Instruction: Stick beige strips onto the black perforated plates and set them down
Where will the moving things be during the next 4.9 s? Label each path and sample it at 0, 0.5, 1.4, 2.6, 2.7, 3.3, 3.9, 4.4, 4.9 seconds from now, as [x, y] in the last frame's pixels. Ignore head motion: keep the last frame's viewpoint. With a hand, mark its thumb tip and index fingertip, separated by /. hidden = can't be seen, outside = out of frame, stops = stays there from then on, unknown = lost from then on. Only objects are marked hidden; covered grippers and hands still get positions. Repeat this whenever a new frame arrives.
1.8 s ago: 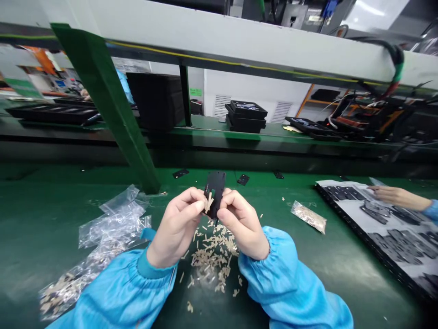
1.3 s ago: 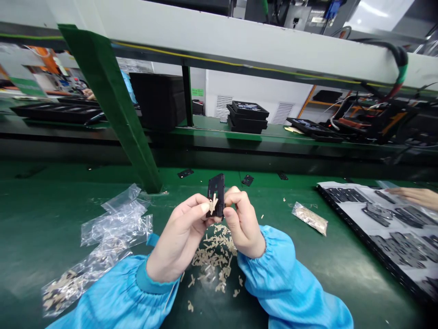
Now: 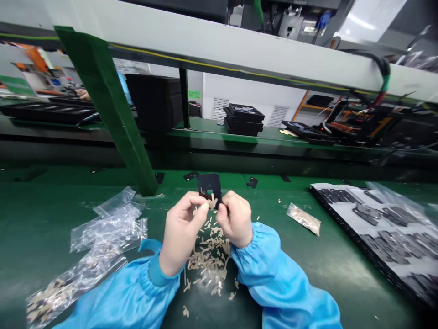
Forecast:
black perforated plate: [209, 189] [242, 184] stops
black perforated plate: [253, 183] [233, 181] [204, 179] [210, 183] [211, 183] [214, 183] [208, 182] [217, 191] [207, 183]
small bunch of beige strips: [212, 202] [199, 186] [210, 194] [211, 199] [211, 200] [211, 198] [205, 194] [209, 204] [209, 197]
left hand: [208, 203]/[208, 206] [198, 186]/[198, 187] [208, 195]/[208, 200] [209, 201]/[211, 206] [209, 202]/[212, 207] [206, 201]/[210, 207] [200, 196]/[201, 203] [206, 202]/[205, 211] [205, 201]/[208, 206]
right hand: [215, 203]/[217, 211] [249, 180]/[253, 177] [213, 200]/[213, 201] [215, 199]/[213, 201] [215, 200]/[213, 202] [221, 202]/[213, 202] [218, 202]/[218, 210] [217, 205]/[212, 210] [222, 197]/[223, 200]

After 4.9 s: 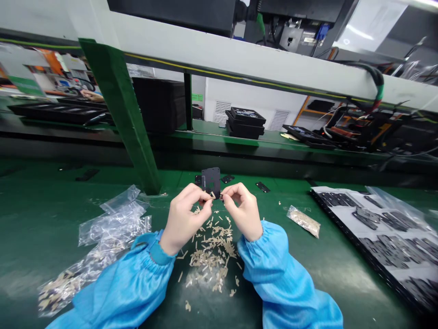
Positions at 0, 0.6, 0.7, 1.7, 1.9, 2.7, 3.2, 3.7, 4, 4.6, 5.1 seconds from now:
black perforated plate: [211, 182] [216, 189] [215, 189] [217, 190] [216, 190] [217, 190] [214, 189] [213, 189] stops
left hand: [209, 199]/[212, 204] [212, 205]/[215, 209] [211, 205]/[214, 209] [210, 205]/[213, 211] [210, 205]/[213, 211] [210, 206]/[213, 212] [209, 204]/[212, 211] [207, 203]/[208, 211] [206, 204]/[207, 210] [207, 207]/[209, 214] [206, 207]/[207, 214]
right hand: [225, 196]/[226, 199] [225, 200]/[225, 205] [224, 201]/[224, 205] [223, 201]/[226, 205] [224, 201]/[226, 205] [224, 202]/[226, 207] [223, 202]/[225, 206] [225, 203]/[224, 208] [227, 202]/[226, 201] [223, 203]/[226, 208] [220, 206]/[222, 208]

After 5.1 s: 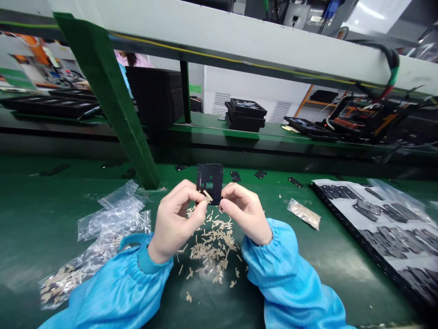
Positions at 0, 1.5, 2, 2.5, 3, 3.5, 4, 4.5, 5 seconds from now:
black perforated plate: [209, 184] [210, 188] [207, 187] [206, 187] [207, 187] [207, 187] [207, 190] stops
small bunch of beige strips: [207, 196] [206, 201] [206, 202] [206, 201] [205, 200] [207, 203] [208, 207] stops
left hand: [205, 202]/[206, 209] [204, 205]/[205, 216] [204, 208]/[208, 216] [206, 208]/[210, 215] [203, 206]/[205, 212] [206, 209]/[206, 219] stops
right hand: [220, 201]/[222, 203] [225, 208]/[231, 214] [227, 201]/[232, 205] [225, 204]/[229, 211] [229, 203]/[233, 212] [227, 204]/[232, 209] [226, 206]/[230, 213] stops

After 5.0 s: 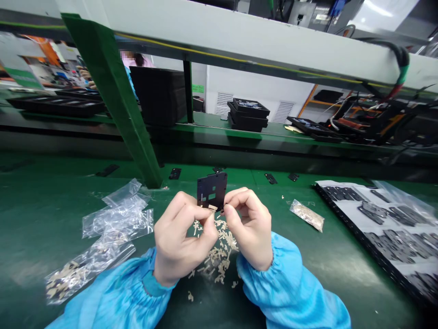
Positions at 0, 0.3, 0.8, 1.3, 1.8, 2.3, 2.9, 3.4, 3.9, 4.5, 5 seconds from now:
small bunch of beige strips: [212, 208] [212, 209] [212, 207] [210, 207] [212, 208] [211, 208] [208, 205] [207, 202] [207, 199] [208, 201] [212, 202]
left hand: [209, 212]/[212, 222] [208, 214]/[210, 222] [207, 213]/[210, 222] [206, 213]/[209, 221] [208, 213]/[210, 221] [207, 214]/[209, 223] [205, 210]/[207, 221] [205, 206]/[205, 216] [208, 203]/[205, 215] [211, 202]/[204, 214] [213, 204]/[208, 216]
right hand: [226, 207]/[230, 213] [225, 206]/[228, 212] [226, 206]/[229, 212] [224, 210]/[229, 214] [224, 208]/[229, 214] [223, 208]/[229, 214] [225, 210]/[229, 216] [225, 213]/[229, 219] [225, 209]/[227, 216] [225, 211]/[225, 218] [221, 219]/[220, 210]

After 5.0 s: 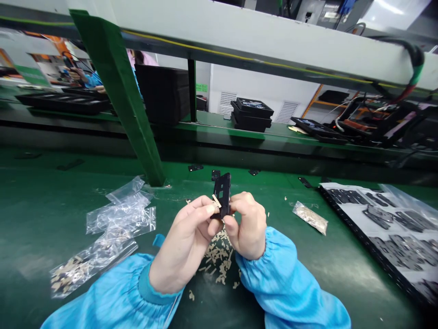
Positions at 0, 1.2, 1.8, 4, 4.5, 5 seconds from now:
black perforated plate: [222, 195] [249, 175] [282, 184] stops
black perforated plate: [254, 172] [254, 172] hidden [279, 244] [252, 228] [234, 206]
small bunch of beige strips: [216, 202] [204, 180] [211, 183] [268, 244] [245, 230] [232, 210]
left hand: [217, 204]/[212, 217] [202, 183]/[201, 188] [208, 185]/[209, 190] [267, 248]/[263, 256] [246, 232]/[243, 238] [231, 213]/[230, 220]
right hand: [226, 220]/[225, 210] [249, 178]/[252, 175] unknown

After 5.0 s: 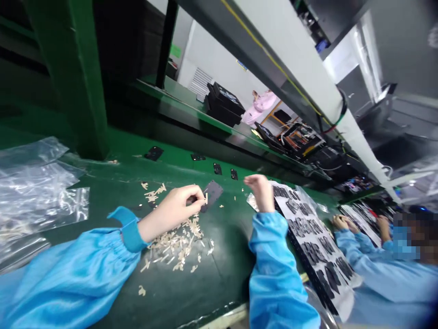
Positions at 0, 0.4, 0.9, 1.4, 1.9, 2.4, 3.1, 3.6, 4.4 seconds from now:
black perforated plate: [211, 195] [193, 187] [189, 176] [191, 171] [190, 174] [190, 177] [189, 179] [190, 172] [186, 171]
small bunch of beige strips: [206, 198] [206, 193] [204, 182] [204, 185] [202, 186] [203, 187] [204, 189] [205, 183] [199, 178]
left hand: [205, 201]/[203, 208] [208, 194]/[202, 201] [207, 184]/[204, 189] [202, 187]/[204, 191] [199, 187]/[201, 192] [201, 189]/[201, 196] [200, 190]/[201, 198] [198, 186]/[201, 192] [196, 178]/[195, 186]
right hand: [240, 186]/[239, 181] [226, 194]/[229, 188] [227, 183]/[220, 184] [210, 187]/[204, 189] [208, 187]/[204, 192] [208, 190]/[203, 193] [209, 190]/[204, 194] [217, 188]/[214, 197] [216, 191]/[214, 198]

